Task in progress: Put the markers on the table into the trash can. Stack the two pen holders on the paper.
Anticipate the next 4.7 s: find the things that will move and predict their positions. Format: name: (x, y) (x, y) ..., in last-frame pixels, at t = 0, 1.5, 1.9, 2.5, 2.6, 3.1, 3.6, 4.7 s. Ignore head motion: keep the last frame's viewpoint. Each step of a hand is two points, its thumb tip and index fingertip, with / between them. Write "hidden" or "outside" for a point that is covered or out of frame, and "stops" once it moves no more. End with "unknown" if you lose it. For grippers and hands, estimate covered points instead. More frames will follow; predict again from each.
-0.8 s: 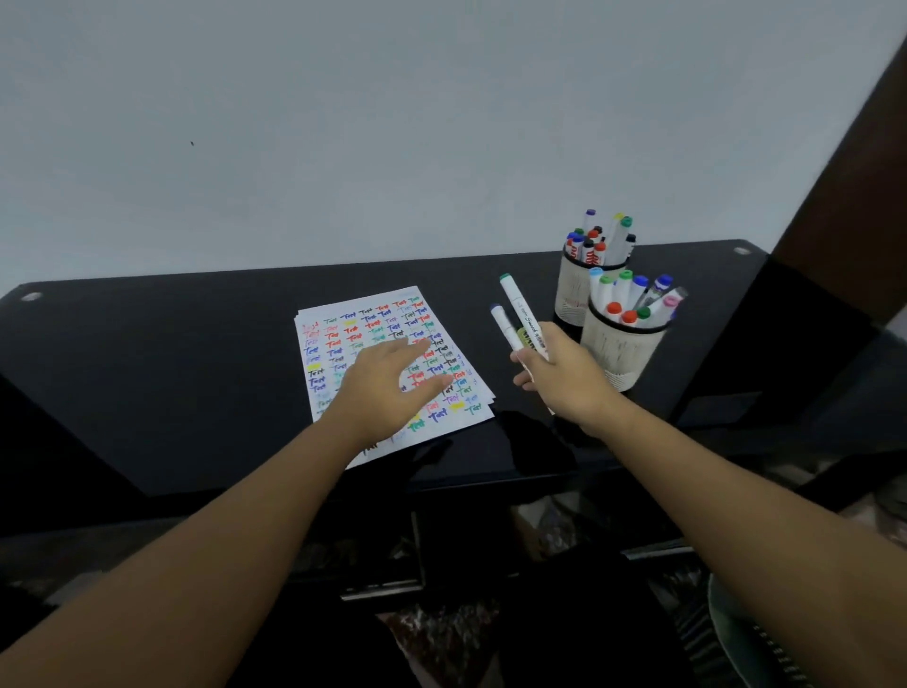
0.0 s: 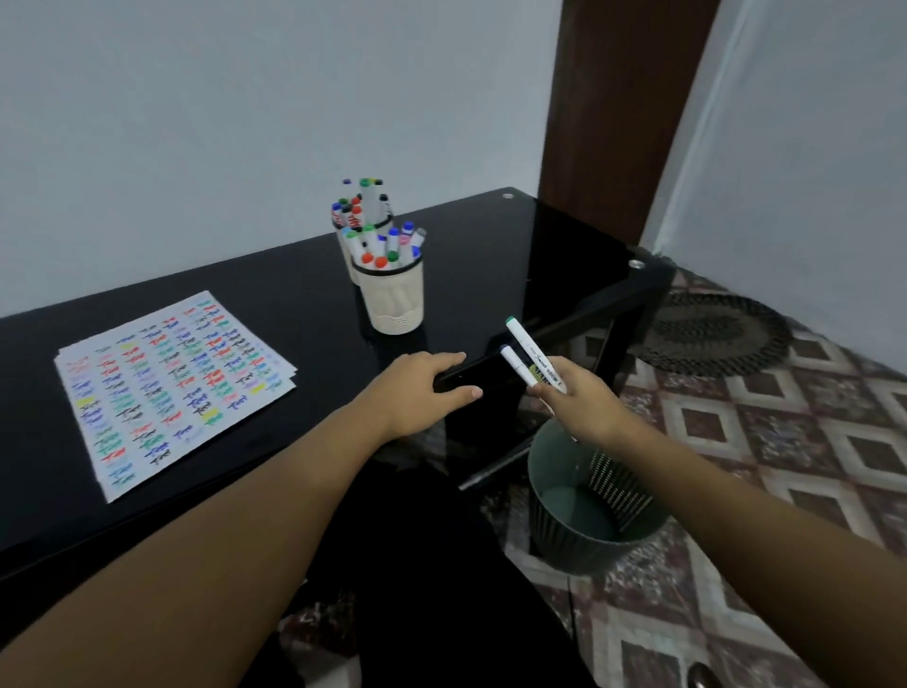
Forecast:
bunch of white markers: (531, 365) (552, 499) (552, 499) (552, 499) (552, 499) (552, 499) (552, 499) hidden
paper sheets with colorful writing: (167, 386) (167, 386) (165, 382) (155, 378) (149, 377) (160, 330) stops
white pen holder with pink, green and blue markers: (391, 291) (391, 291) (391, 291) (391, 291) (391, 291) (391, 291) (409, 284) (322, 278)
white pen holder with red-striped and black markers: (360, 241) (360, 241) (360, 241) (360, 241) (360, 241) (360, 241) (360, 241) (201, 275)
left hand: (478, 388)/(464, 351) (230, 343)/(220, 331) (113, 404)/(60, 408) (131, 396)/(90, 373) (138, 389)/(97, 364) (302, 299)/(278, 285) (355, 256)/(318, 234) (224, 284)/(176, 261)
right hand: (539, 382)/(530, 365) (316, 329)/(313, 323) (231, 366)/(248, 334) (234, 377)/(253, 340) (238, 372)/(257, 337) (370, 326)/(421, 300) (387, 302)/(426, 266) (304, 299)/(343, 257)

